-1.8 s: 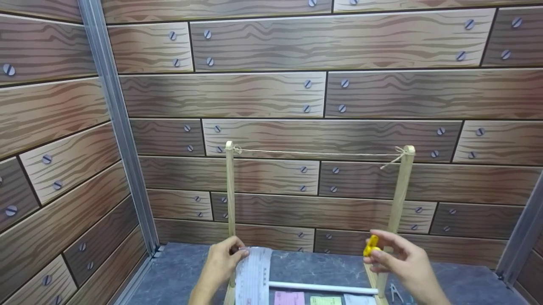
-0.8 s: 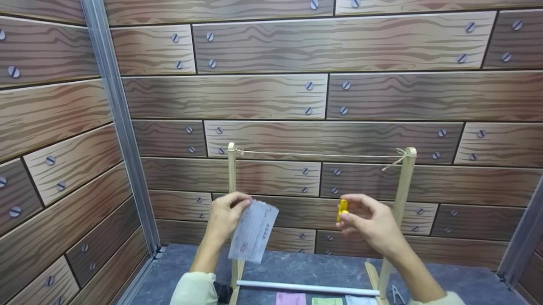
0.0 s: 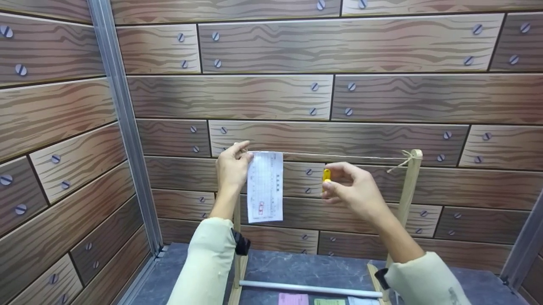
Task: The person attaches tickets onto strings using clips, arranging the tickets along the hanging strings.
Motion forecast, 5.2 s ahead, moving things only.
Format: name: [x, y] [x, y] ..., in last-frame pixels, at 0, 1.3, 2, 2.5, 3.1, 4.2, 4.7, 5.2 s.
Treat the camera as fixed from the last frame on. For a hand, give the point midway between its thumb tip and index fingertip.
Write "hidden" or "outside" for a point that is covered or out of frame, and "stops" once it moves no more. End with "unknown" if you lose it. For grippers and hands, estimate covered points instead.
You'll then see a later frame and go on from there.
yellow clip: [327, 178] [265, 150] [262, 153] stops
left hand: [260, 153] [262, 160] [260, 160] [261, 160] [260, 160] [259, 206] [262, 225] [271, 254]
right hand: [330, 180] [272, 146] [269, 152] [266, 152] [287, 156] [353, 194] [378, 218] [403, 249]

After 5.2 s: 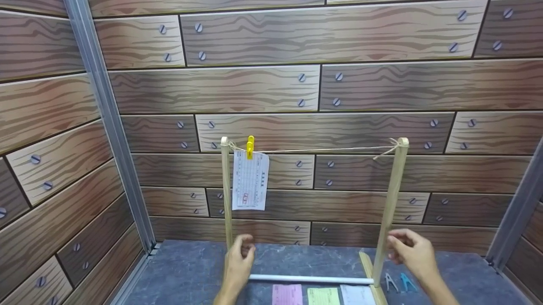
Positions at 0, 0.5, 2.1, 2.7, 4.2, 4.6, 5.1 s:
gray clip: [390, 282] [390, 282] [391, 280] [393, 279] [387, 260] [370, 250] [363, 247]
left hand: [264, 246] [282, 283] [281, 293] [280, 292] [280, 282] stops
right hand: [392, 236] [397, 276] [400, 289] [402, 286] [393, 261] [378, 250] [371, 248]

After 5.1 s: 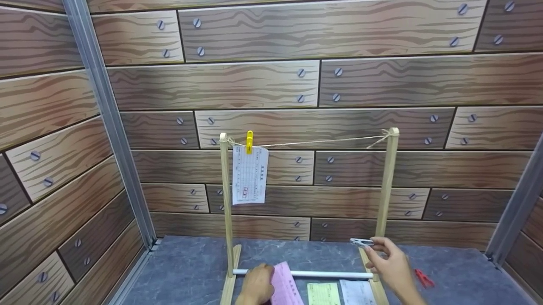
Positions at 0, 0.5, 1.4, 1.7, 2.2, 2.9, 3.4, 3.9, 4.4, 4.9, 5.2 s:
pink paper ticket: [285, 286] [285, 285] [282, 248] [281, 238] [284, 221] [289, 185] [292, 176] [292, 173] [293, 172] [292, 176] [292, 177]
gray clip: [362, 242] [358, 239] [350, 203] [349, 197] [345, 184] [341, 172] [340, 169] [335, 166] [328, 150] [303, 143] [290, 142]
right hand: [371, 243] [368, 239] [356, 200] [355, 196] [353, 187] [346, 173] [345, 169] [340, 165] [331, 150] [308, 139] [295, 140]

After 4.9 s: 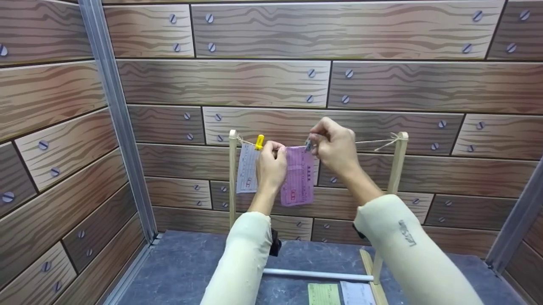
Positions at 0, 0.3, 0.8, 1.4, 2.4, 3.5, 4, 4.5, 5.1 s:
gray clip: [310, 143] [295, 142] [296, 149] [295, 148] stops
blue clip: [408, 280] [408, 280] [408, 280] [408, 280] [408, 280] [408, 280] [409, 276] [406, 278] [397, 275]
left hand: [291, 153] [291, 154] [291, 155] [291, 158] [292, 178] [316, 284] [318, 294] [316, 297] [315, 299]
right hand: [318, 140] [304, 140] [302, 146] [300, 149] [408, 183] [409, 288] [410, 288] [412, 288] [402, 279]

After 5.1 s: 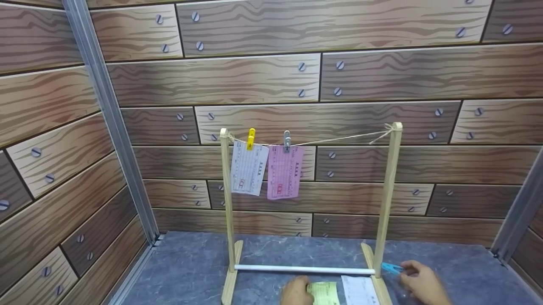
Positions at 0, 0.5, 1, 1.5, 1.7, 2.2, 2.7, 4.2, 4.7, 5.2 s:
green paper ticket: [324, 294] [324, 295] [323, 288] [319, 274] [321, 262] [331, 229] [332, 189] [337, 176] [332, 180] [323, 182]
blue clip: [392, 269] [390, 257] [385, 237] [379, 213] [376, 201] [371, 173] [365, 153] hidden [326, 147] [327, 150]
left hand: [316, 295] [317, 293] [315, 279] [317, 249] [318, 235] [330, 205] [327, 170] [327, 154] [329, 156] [325, 161]
right hand: [404, 271] [401, 258] [395, 230] [384, 206] [381, 197] [375, 172] [370, 153] unknown

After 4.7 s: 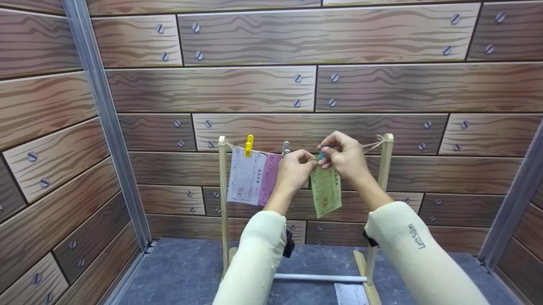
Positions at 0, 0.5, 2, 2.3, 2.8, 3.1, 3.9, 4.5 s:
white paper ticket: [351, 295] [351, 295] [351, 295] [351, 295] [351, 295] [351, 295] outside outside
left hand: [323, 165] [320, 170] [315, 162] [317, 181] [322, 226] [336, 272] [345, 300] [339, 296]
right hand: [328, 153] [327, 156] [361, 154] [395, 168] [424, 238] [429, 282] [428, 288] [427, 278]

